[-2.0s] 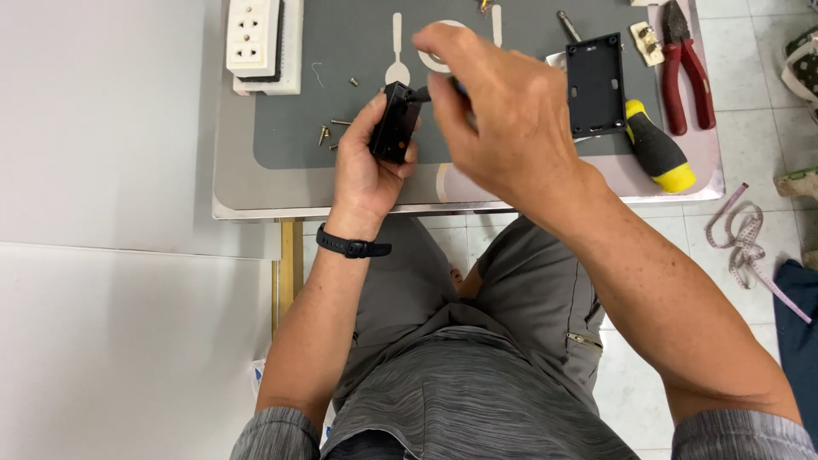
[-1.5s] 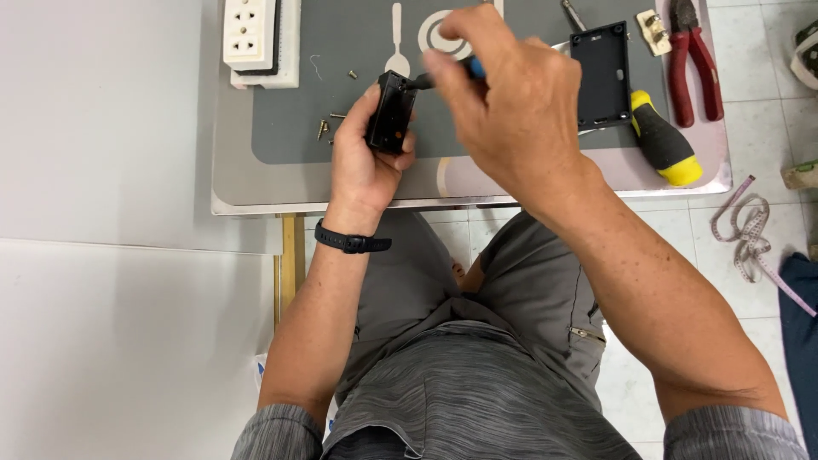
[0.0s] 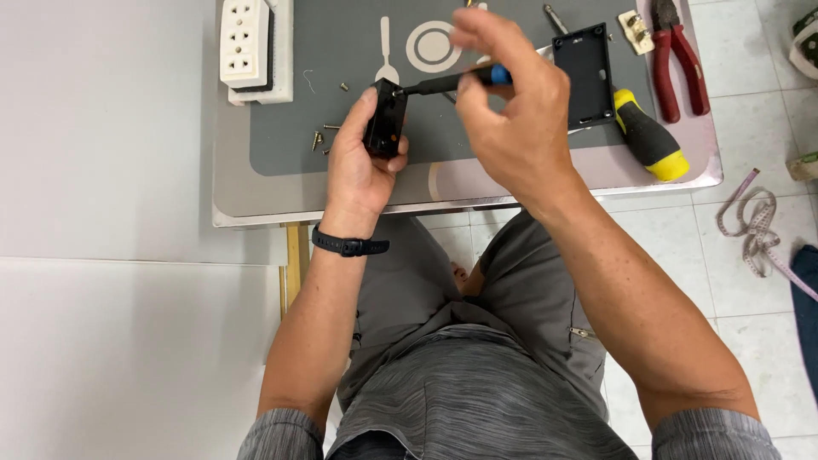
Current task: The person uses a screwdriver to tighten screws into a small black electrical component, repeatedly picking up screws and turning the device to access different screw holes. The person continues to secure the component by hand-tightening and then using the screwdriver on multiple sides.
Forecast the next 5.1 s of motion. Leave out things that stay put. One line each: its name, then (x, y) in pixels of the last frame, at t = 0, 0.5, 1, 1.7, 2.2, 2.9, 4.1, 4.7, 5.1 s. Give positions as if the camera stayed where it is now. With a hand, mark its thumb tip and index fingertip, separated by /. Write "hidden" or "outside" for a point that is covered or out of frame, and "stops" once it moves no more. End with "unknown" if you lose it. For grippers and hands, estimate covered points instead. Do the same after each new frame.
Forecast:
small black electrical component: (385, 119) (344, 101) (337, 79) (372, 51) (361, 49) (402, 89) (418, 102) (410, 89) (402, 80)
black screwdriver with blue cap: (454, 83) (417, 87) (416, 111) (430, 103) (471, 131) (468, 165) (447, 154) (441, 148) (449, 140)
left hand: (371, 91)/(389, 100) (349, 74)/(339, 69) (351, 69)/(345, 57) (359, 30)/(365, 27) (346, 30)/(363, 37) (385, 59)/(400, 43) (416, 77)/(412, 66) (410, 69)/(409, 55) (399, 57)/(395, 44)
right hand: (477, 74)/(458, 18) (424, 63)/(430, 50) (427, 126)/(409, 106) (445, 116)/(447, 121) (472, 141)/(474, 125) (472, 170)/(468, 160) (479, 165)/(484, 181) (450, 159)/(449, 148) (461, 148)/(456, 126)

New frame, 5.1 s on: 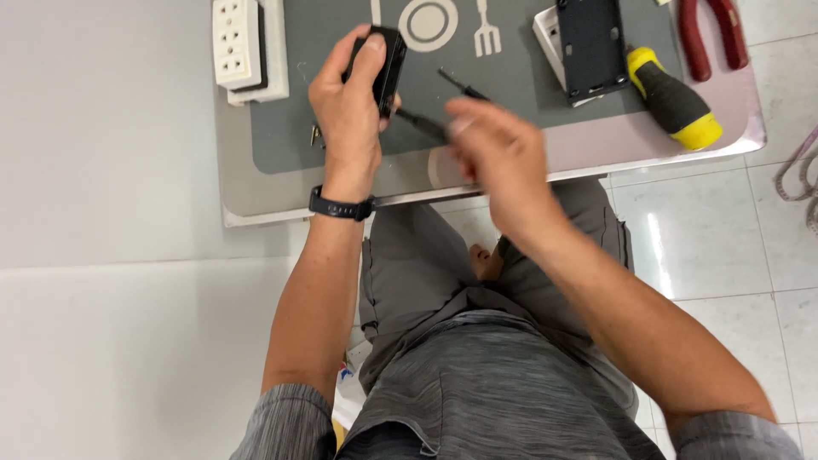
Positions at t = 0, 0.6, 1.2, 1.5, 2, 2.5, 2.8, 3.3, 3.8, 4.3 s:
small black electrical component: (385, 69) (367, 77) (357, 76) (353, 77) (341, 71) (334, 49) (350, 53) (332, 69) (350, 72) (358, 66)
black screwdriver with blue cap: (437, 129) (431, 121) (428, 113) (428, 104) (418, 107) (425, 97) (441, 102) (420, 121) (398, 130) (397, 126)
left hand: (376, 46)/(375, 31) (355, 55)/(355, 44) (343, 53)/(344, 42) (340, 53)/(340, 43) (329, 46)/(331, 39) (347, 48)/(334, 25) (364, 64)/(349, 28) (320, 42)/(334, 50) (336, 43)/(348, 37) (354, 43)/(356, 27)
right hand: (449, 137)/(444, 112) (442, 103)/(451, 96) (443, 104)/(448, 66) (446, 91)/(445, 62) (436, 115)/(424, 73) (446, 110)/(429, 104) (457, 113)/(441, 101) (427, 130)/(420, 121) (404, 140)/(397, 131) (402, 134)/(413, 130)

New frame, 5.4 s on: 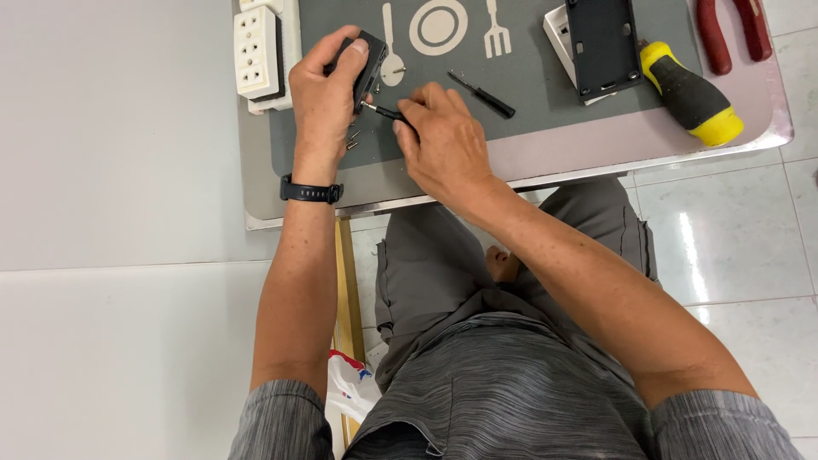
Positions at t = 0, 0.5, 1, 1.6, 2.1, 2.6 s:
small black electrical component: (366, 68) (333, 55) (370, 57) (369, 38) (437, 122) (431, 126)
black screwdriver with blue cap: (397, 118) (407, 107) (440, 111) (472, 54) (505, 75) (505, 75)
small thin black screwdriver: (484, 96) (484, 96) (484, 96) (484, 38) (514, 38) (514, 38)
left hand: (362, 45)/(362, 30) (338, 37)/(322, 15) (354, 42)/(343, 27) (364, 30)/(349, 3) (448, 141)/(431, 97) (441, 141)/(428, 115)
right hand: (400, 124)/(404, 105) (430, 111)/(425, 119) (482, 139)/(463, 131) (495, 77)/(484, 68) (435, 122)/(455, 94) (411, 116)/(439, 95)

